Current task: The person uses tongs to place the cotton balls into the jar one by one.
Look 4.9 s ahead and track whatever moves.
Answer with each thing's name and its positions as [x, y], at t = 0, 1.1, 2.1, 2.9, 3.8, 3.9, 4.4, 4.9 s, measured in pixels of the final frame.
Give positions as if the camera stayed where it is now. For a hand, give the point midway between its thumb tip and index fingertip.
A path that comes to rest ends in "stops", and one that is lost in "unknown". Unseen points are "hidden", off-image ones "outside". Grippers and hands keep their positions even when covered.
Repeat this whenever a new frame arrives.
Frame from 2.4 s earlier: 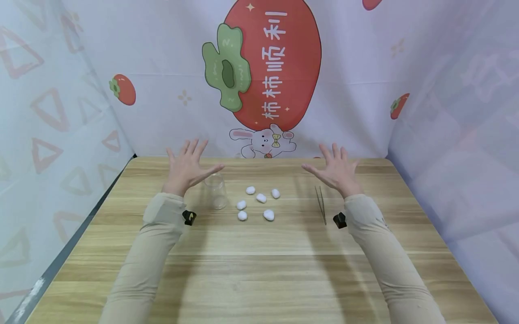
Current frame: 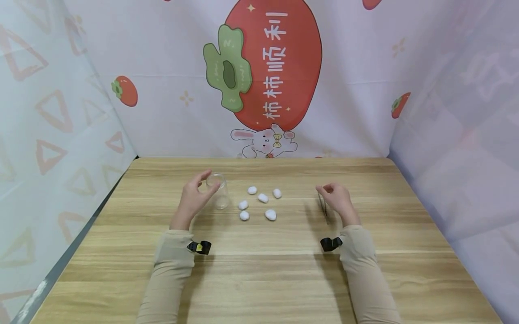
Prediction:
metal tweezers: [324, 205] [324, 205] [323, 203] [324, 204] [317, 202] [316, 202] [310, 203] [308, 205]
left hand: [215, 177] [217, 186] [218, 188] stops
right hand: [321, 188] [325, 204] [323, 206] [325, 206] [316, 204] [315, 205] [308, 206] [305, 208]

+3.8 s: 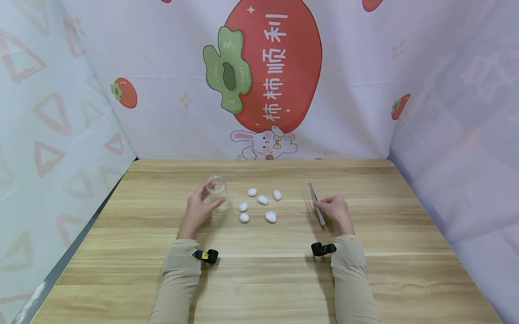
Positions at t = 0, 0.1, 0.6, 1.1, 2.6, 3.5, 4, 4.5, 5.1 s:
metal tweezers: [317, 204] [316, 204] [310, 205] [308, 207] [294, 204] [290, 205] [291, 205] [291, 205] [290, 201]
right hand: [316, 206] [315, 206] [308, 208] [305, 210] [297, 211] [293, 212] [294, 213] [295, 212] [293, 208]

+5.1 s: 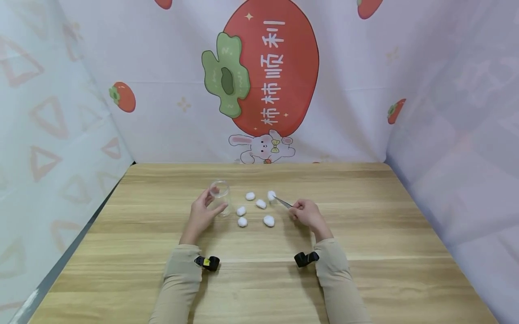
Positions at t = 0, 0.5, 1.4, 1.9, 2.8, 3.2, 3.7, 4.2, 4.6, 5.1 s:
metal tweezers: [288, 205] [287, 203] [274, 199] [267, 196] [257, 191] [253, 191] [246, 192] [242, 193] stops
white cotton ball: [272, 195] [269, 193] [256, 190] [249, 186] [238, 182] [234, 182] [227, 184] [223, 186] [222, 187] hidden
right hand: [291, 212] [290, 210] [278, 206] [272, 203] [261, 199] [258, 199] [249, 200] stops

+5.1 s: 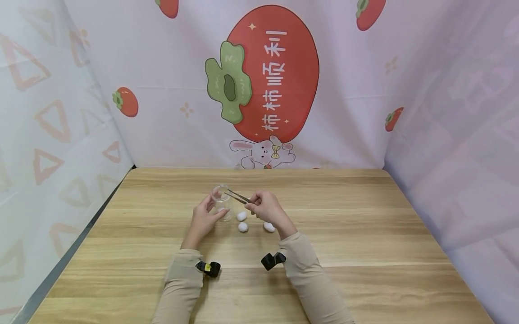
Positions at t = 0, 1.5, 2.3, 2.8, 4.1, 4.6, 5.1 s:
metal tweezers: [241, 198] [267, 203] [277, 205] [281, 211] [289, 223] [288, 226] [287, 228]
right hand: [247, 208] [272, 211] [281, 213] [286, 218] [296, 229] stops

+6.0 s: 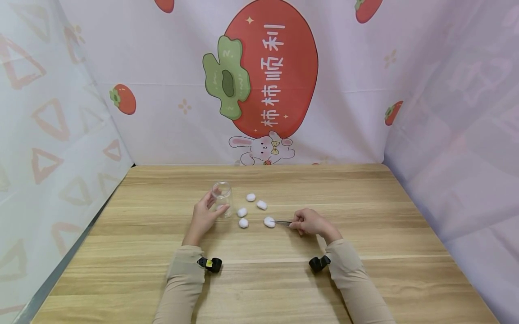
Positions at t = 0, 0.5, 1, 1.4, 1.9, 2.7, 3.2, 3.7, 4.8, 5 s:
metal tweezers: [286, 223] [286, 223] [287, 217] [286, 215] [285, 211] [282, 207] [276, 203] [270, 200] [260, 193] [259, 193]
white cotton ball: [269, 222] [268, 220] [269, 216] [269, 211] [266, 207] [262, 201] [257, 197] [251, 194] [242, 186] [240, 186]
right hand: [294, 229] [292, 227] [293, 224] [293, 220] [291, 217] [287, 214] [282, 208] [276, 206] [266, 200] [265, 200]

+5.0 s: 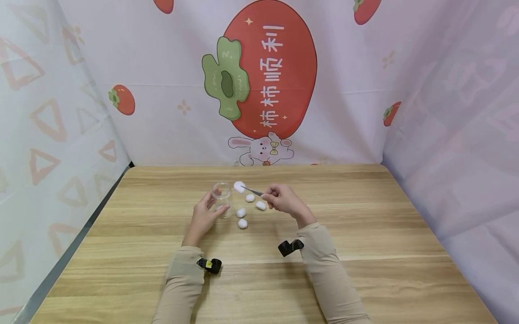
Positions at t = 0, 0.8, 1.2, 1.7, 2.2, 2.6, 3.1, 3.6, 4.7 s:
metal tweezers: [258, 193] [251, 193] [247, 192] [244, 194] [243, 194] [241, 194] [242, 194] [244, 196] [251, 207]
white cotton ball: [239, 186] [231, 186] [228, 185] [225, 187] [224, 188] [226, 202] [230, 206] stops
right hand: [264, 200] [256, 199] [252, 199] [249, 200] [247, 201] [247, 201] [248, 201] [250, 204] [258, 216]

